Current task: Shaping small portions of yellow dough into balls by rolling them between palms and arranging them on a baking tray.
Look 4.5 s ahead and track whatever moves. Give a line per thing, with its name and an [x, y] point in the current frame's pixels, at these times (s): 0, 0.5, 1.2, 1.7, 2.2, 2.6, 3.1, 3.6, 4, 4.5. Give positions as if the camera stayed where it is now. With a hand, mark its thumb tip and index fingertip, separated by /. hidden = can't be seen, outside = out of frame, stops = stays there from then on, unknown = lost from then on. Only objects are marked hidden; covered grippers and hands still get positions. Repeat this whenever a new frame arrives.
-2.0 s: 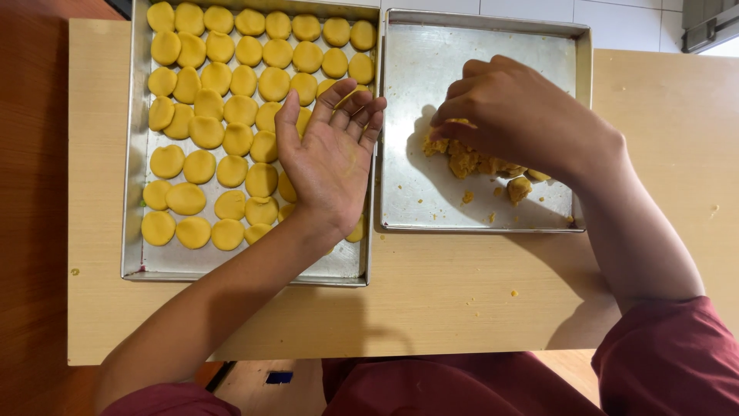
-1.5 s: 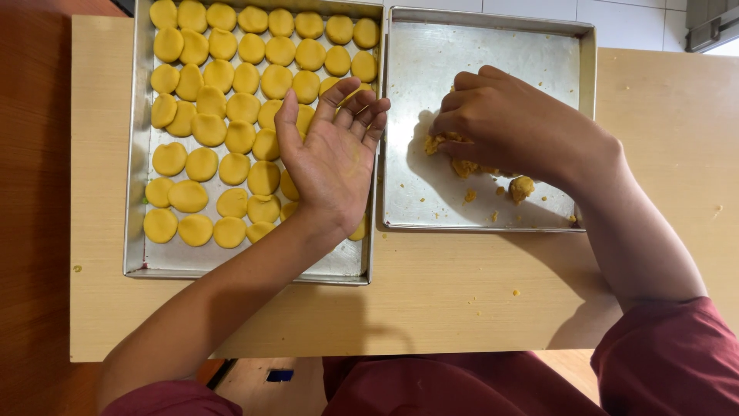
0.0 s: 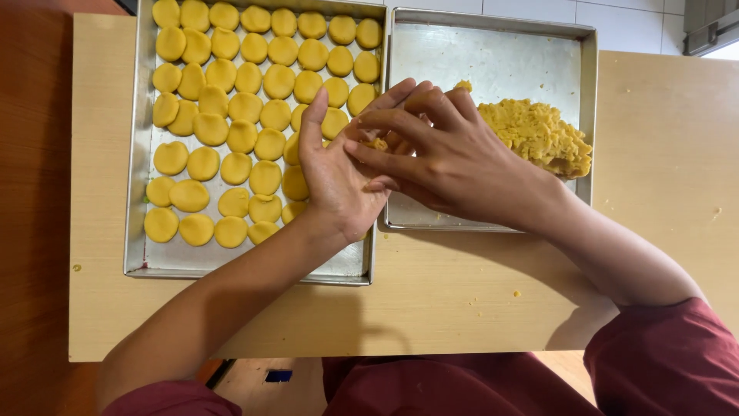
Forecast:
yellow dough portion: [376, 144] [362, 141] [360, 141] [361, 141] [363, 142] [368, 143] [363, 151] [375, 146] [386, 142] [400, 137]
small yellow dough bit: [463, 87] [463, 87] [463, 87] [453, 92] [412, 95] hidden hidden hidden hidden hidden
left hand: [325, 86]/[415, 83] [303, 89]/[389, 78] [302, 91]/[386, 77] [304, 91]/[389, 77] [305, 93]/[388, 78] [316, 92]/[400, 80] [328, 86]/[408, 74] [335, 95]/[422, 48] [340, 82]/[424, 52] [371, 88]/[430, 62]
right hand: [381, 186]/[351, 147] [453, 61]/[443, 45] [485, 93]/[476, 70] [457, 95]/[451, 85] [411, 100]/[415, 90] [383, 144]/[365, 127] [368, 172]/[351, 155] [374, 278]/[305, 129] [390, 298]/[313, 129] [395, 228]/[366, 16]

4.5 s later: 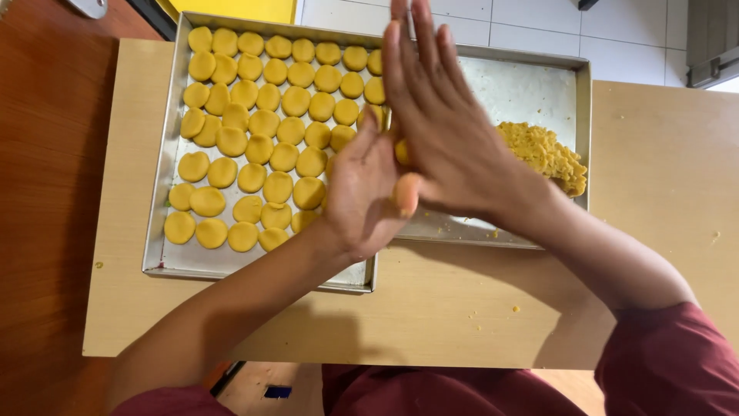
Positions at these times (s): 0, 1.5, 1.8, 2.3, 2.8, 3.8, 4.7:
yellow dough portion: [403, 151] hidden [368, 181] hidden hidden [363, 190] [354, 181]
left hand: [379, 109]/[432, 88] [372, 110]/[429, 89] [336, 110]/[396, 91] [323, 112]/[352, 69] [311, 114]/[368, 81] [300, 107]/[397, 107] [279, 96]/[377, 72]
right hand: [394, 228]/[376, 48] [385, 250]/[328, 76] [451, 235]/[362, 60] [384, 252]/[330, 91] [417, 155]/[340, 64] [360, 172]/[342, 167] [357, 183]/[366, 163]

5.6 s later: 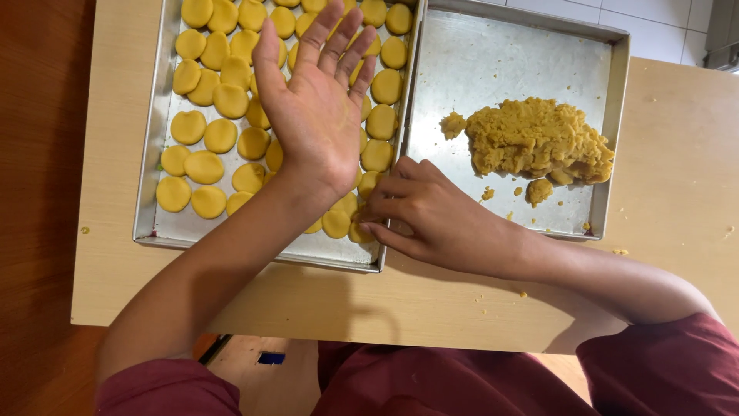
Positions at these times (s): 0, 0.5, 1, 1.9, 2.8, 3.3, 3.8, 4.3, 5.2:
yellow dough lump: [453, 125] [453, 125] [452, 130] [451, 136] [386, 152] stops
left hand: [266, 32]/[338, 7] [295, 53]/[347, 37] [300, 62]/[355, 52] [306, 65]/[363, 59] [367, 89]/[435, 95] [372, 92]/[439, 98] [373, 92]/[438, 99] [370, 91]/[435, 98] [375, 109]/[435, 97]
right hand: [364, 229]/[358, 226] [381, 221]/[374, 217] [426, 165]/[399, 165] [471, 120]/[465, 140] [506, 105]/[499, 64] [540, 161]/[525, 130] [544, 140]/[528, 132] [540, 132]/[529, 121] [420, 141]/[411, 127]

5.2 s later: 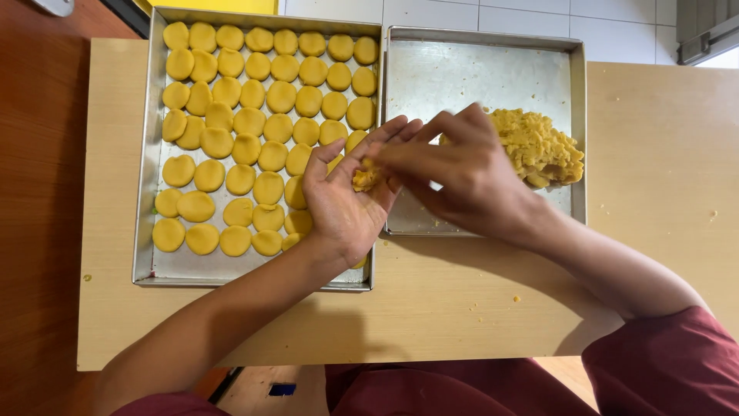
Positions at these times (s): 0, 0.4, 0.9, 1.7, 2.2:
yellow dough lump: [365, 178] [360, 193] [353, 185] stops
left hand: [345, 139]/[402, 122] [337, 133]/[402, 119] [333, 134]/[401, 121] [316, 128]/[389, 121] [320, 131]/[390, 122]
right hand: [390, 164]/[378, 153] [372, 196]/[364, 182] [369, 206]/[357, 177] [480, 157]/[467, 132] [485, 162]/[465, 133]

